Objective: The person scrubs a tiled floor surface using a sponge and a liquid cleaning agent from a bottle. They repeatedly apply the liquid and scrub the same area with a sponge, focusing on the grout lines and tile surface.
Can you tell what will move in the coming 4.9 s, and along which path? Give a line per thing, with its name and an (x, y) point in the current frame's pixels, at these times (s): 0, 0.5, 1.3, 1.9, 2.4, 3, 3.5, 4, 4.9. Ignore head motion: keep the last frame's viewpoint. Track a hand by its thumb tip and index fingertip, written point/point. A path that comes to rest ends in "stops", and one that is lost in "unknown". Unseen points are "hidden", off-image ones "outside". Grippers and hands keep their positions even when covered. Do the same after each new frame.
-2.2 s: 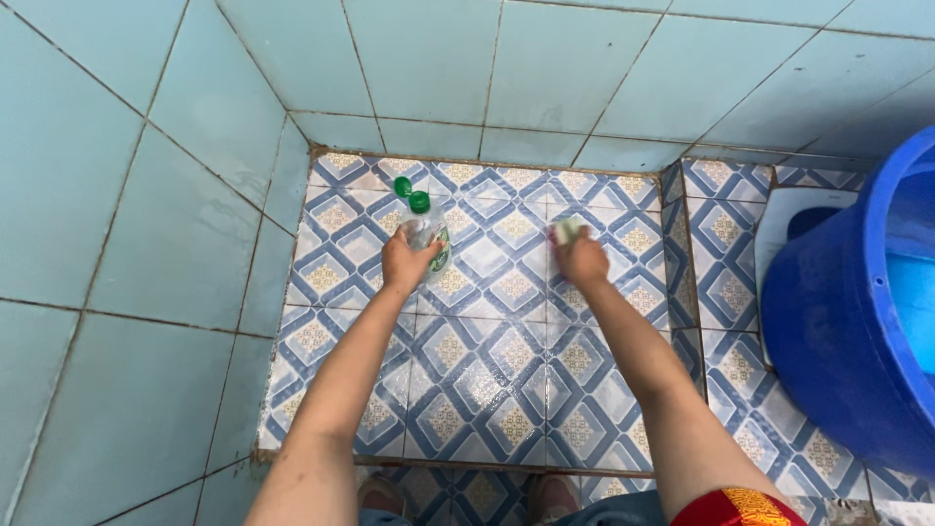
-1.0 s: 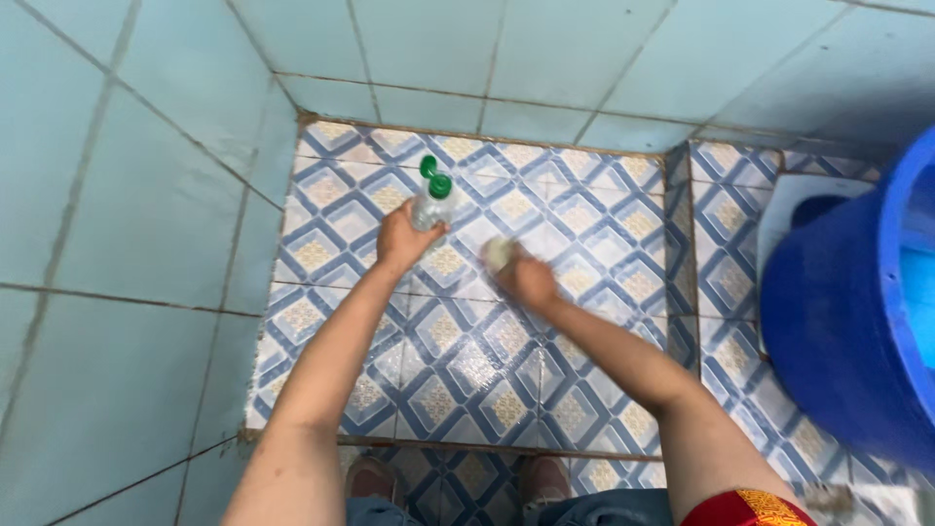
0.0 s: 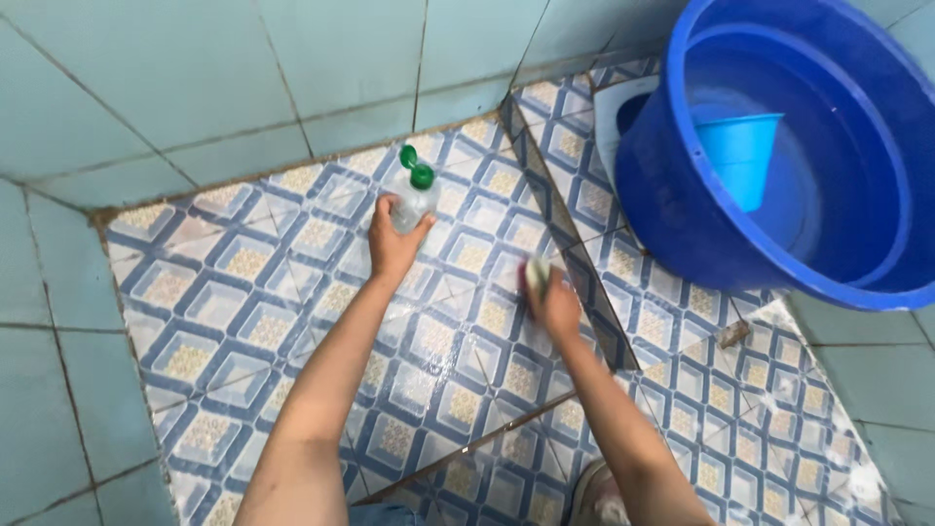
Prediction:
clear plastic bottle with green flip cap: (412, 205) (430, 212) (411, 237) (399, 248) (388, 256) (391, 242) (404, 246) (397, 243) (397, 254)
pale green scrub brush with pink bristles: (536, 279) (490, 311) (527, 259) (464, 284) (467, 282) (438, 303) (447, 294) (440, 304) (495, 274)
left hand: (434, 219)/(401, 202) (450, 216)/(419, 197) (437, 245)/(404, 219) (423, 260)/(390, 232) (413, 266)/(380, 239) (414, 253)/(381, 227) (424, 250)/(390, 226) (416, 246)/(381, 225) (417, 259)/(385, 236)
right hand: (531, 286)/(551, 268) (495, 317)/(512, 291) (508, 265)/(536, 254) (459, 290)/(479, 272) (460, 293)/(476, 273) (439, 308)/(457, 280) (447, 302)/(465, 275) (441, 310)/(460, 284) (477, 283)/(504, 270)

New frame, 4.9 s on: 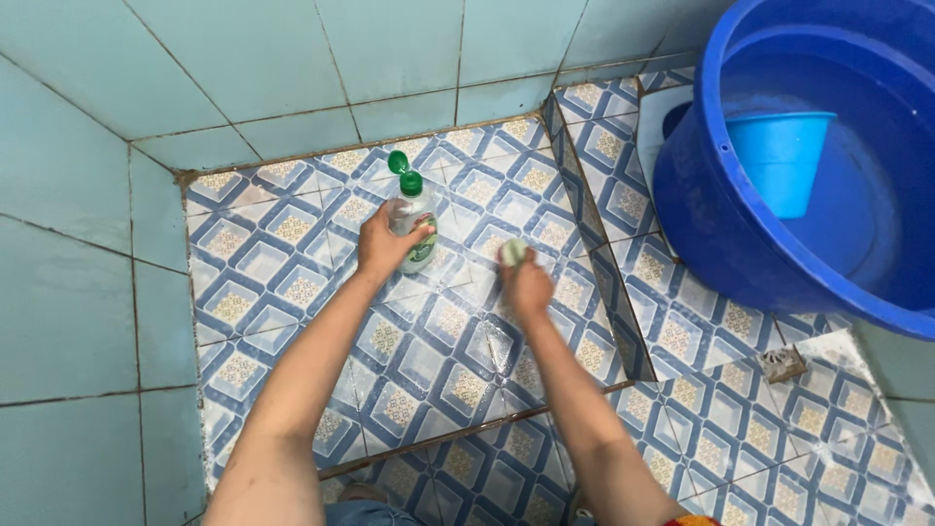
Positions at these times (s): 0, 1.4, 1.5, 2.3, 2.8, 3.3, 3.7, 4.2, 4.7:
clear plastic bottle with green flip cap: (415, 225) (420, 211) (424, 216) (460, 202) (466, 201) (449, 205) (421, 204) (394, 206) (353, 210)
pale green scrub brush with pink bristles: (513, 256) (461, 288) (515, 260) (504, 305) (510, 309) (524, 269) (552, 233) (502, 224) (486, 210)
left hand: (433, 231)/(405, 206) (438, 217)/(411, 193) (443, 220)/(416, 196) (478, 207)/(454, 184) (485, 209)/(463, 185) (469, 212)/(444, 188) (441, 210)/(413, 186) (412, 207)/(383, 193) (369, 206)/(340, 194)
right hand: (494, 262)/(523, 252) (458, 301)/(473, 282) (502, 274)/(525, 259) (498, 310)/(526, 293) (504, 315)/(529, 299) (512, 274)/(539, 260) (538, 239)/(563, 226) (483, 234)/(505, 220) (481, 220)/(482, 189)

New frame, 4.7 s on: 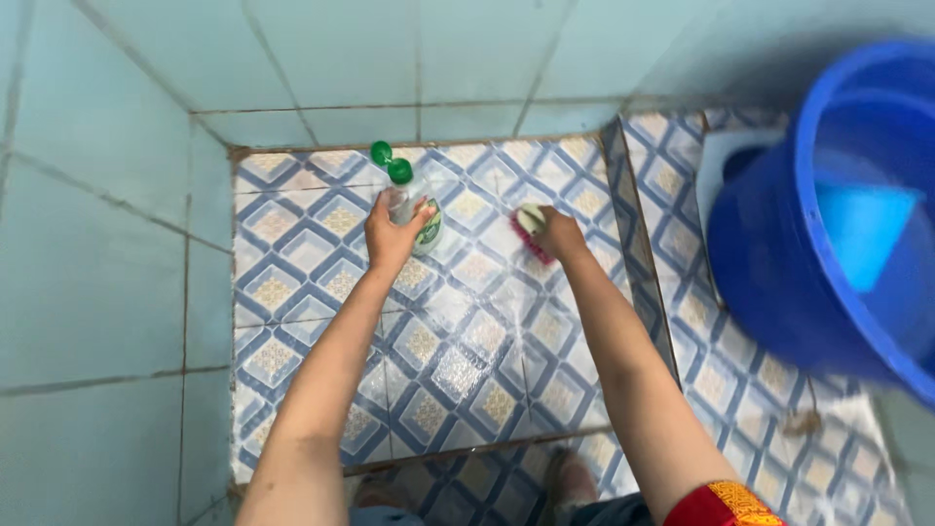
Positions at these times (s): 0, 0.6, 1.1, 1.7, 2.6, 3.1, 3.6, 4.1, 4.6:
clear plastic bottle with green flip cap: (413, 210) (302, 300) (269, 347) (236, 397) (220, 400) (222, 373) (250, 359) (312, 319) (336, 284)
pale green scrub brush with pink bristles: (532, 228) (421, 216) (374, 276) (333, 342) (326, 363) (323, 347) (370, 308) (445, 234) (416, 248)
left hand: (431, 208)/(403, 192) (327, 295)/(284, 283) (296, 341)/(245, 335) (260, 387)/(208, 393) (244, 396)/(182, 396) (248, 377)/(195, 374) (271, 358)/(229, 363) (331, 315)/(292, 319) (359, 285)/(314, 280)
right hand: (527, 237)/(531, 206) (417, 232)/(432, 219) (381, 308)/(381, 270) (344, 360)/(342, 320) (329, 388)/(328, 354) (335, 371)/(333, 334) (375, 335)/(372, 299) (432, 252)/(455, 228) (415, 268)/(431, 240)

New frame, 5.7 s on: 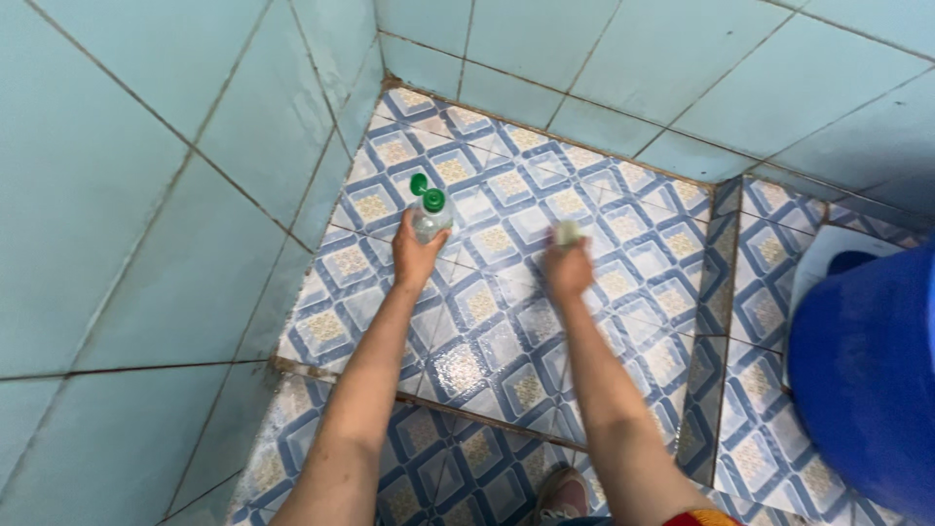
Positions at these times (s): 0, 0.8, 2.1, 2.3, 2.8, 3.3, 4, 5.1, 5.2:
clear plastic bottle with green flip cap: (431, 222) (431, 218) (432, 218) (427, 218) (373, 223) (341, 228) (341, 217) (377, 205) (375, 208)
pale green scrub brush with pink bristles: (565, 237) (493, 239) (548, 237) (598, 236) (528, 203) (453, 214) (456, 220) (449, 253) (485, 241)
left hand: (450, 231)/(420, 210) (452, 228)/(424, 209) (451, 228)/(427, 208) (447, 227)/(423, 210) (397, 229)/(374, 214) (369, 232)/(335, 218) (366, 220)/(326, 196) (404, 214)/(363, 191) (401, 216)/(360, 194)
right hand: (544, 240)/(570, 239) (497, 254)/(514, 234) (540, 245)/(560, 246) (578, 232)/(606, 240) (506, 207)/(536, 201) (444, 228)/(463, 213) (438, 231)/(463, 217) (447, 265)/(459, 253) (469, 254)/(489, 237)

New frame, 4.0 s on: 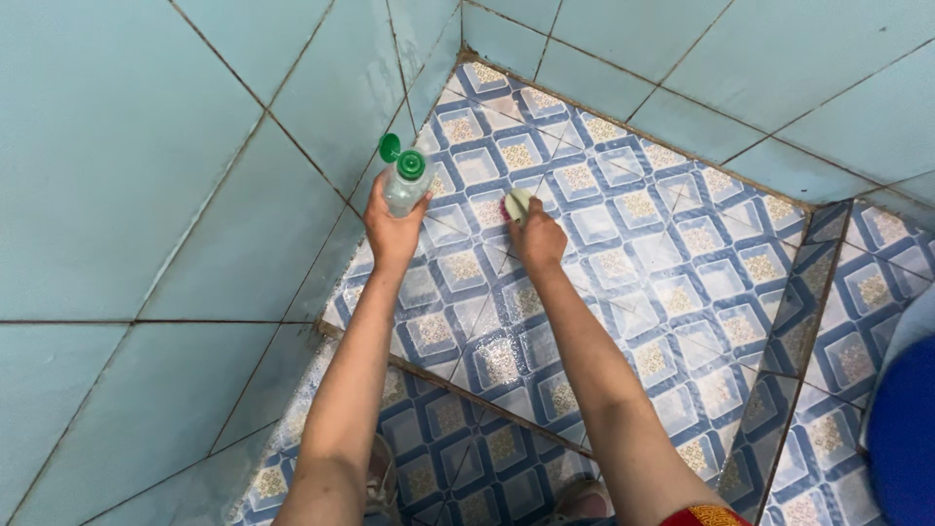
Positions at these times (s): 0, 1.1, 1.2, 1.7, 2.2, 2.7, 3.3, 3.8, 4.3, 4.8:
clear plastic bottle with green flip cap: (408, 188) (443, 181) (441, 184) (470, 177) (499, 177) (478, 174) (391, 199) (379, 202) (369, 205) (397, 199)
pale green scrub brush with pink bristles: (517, 206) (505, 238) (543, 231) (572, 238) (536, 245) (472, 267) (427, 241) (415, 242) (403, 243) (496, 221)
left hand: (431, 195)/(395, 167) (469, 193)/(432, 166) (466, 195)/(428, 167) (495, 192)/(460, 163) (522, 194)/(490, 163) (499, 190)/(464, 161) (414, 207)/(374, 183) (405, 207)/(363, 176) (392, 210)/(349, 180) (423, 208)/(383, 179)
right hand: (497, 214)/(524, 204) (502, 250)/(515, 239) (526, 241)/(548, 227) (556, 242)/(589, 235) (535, 263)/(547, 258) (478, 277)/(492, 253) (439, 255)/(445, 226) (387, 284)/(396, 281) (404, 260)/(415, 249) (481, 234)/(510, 214)

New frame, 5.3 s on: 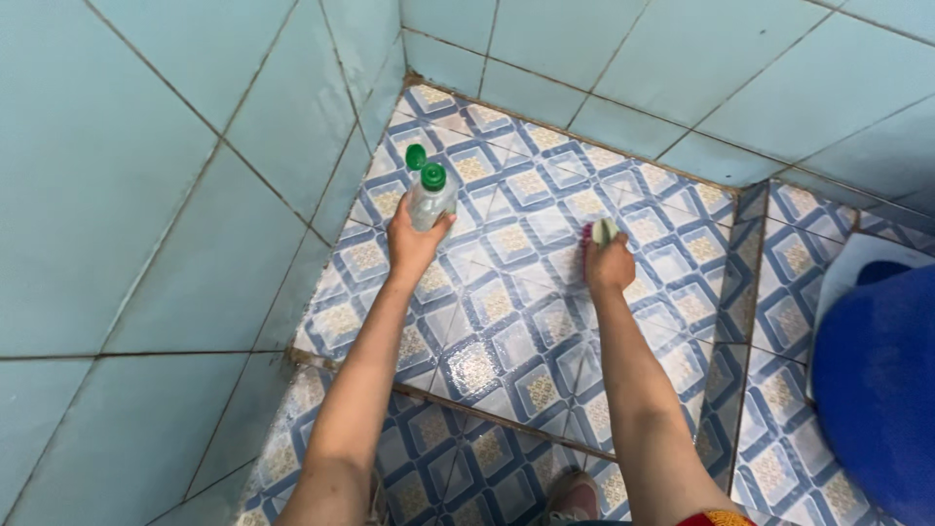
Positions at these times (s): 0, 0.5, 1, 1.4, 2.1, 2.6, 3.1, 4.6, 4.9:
clear plastic bottle with green flip cap: (431, 202) (474, 191) (477, 197) (438, 193) (441, 188) (420, 196) (397, 200) stops
pale green scrub brush with pink bristles: (600, 235) (562, 249) (508, 254) (578, 232) (499, 192) (578, 170) (558, 154) (433, 260) (487, 237)
left hand: (453, 217)/(422, 188) (496, 208)/(466, 177) (495, 212)/(467, 183) (459, 207)/(428, 181) (463, 197)/(431, 170) (444, 203)/(413, 177) (421, 204)/(388, 182) (426, 202)/(385, 175) (428, 207)/(389, 178)
right hand: (578, 232)/(605, 237) (551, 257)/(568, 261) (507, 263)/(534, 246) (561, 230)/(585, 239) (494, 202)/(522, 187) (566, 171)/(591, 172) (541, 157)/(561, 162) (428, 268)/(446, 246) (466, 244)/(496, 229)

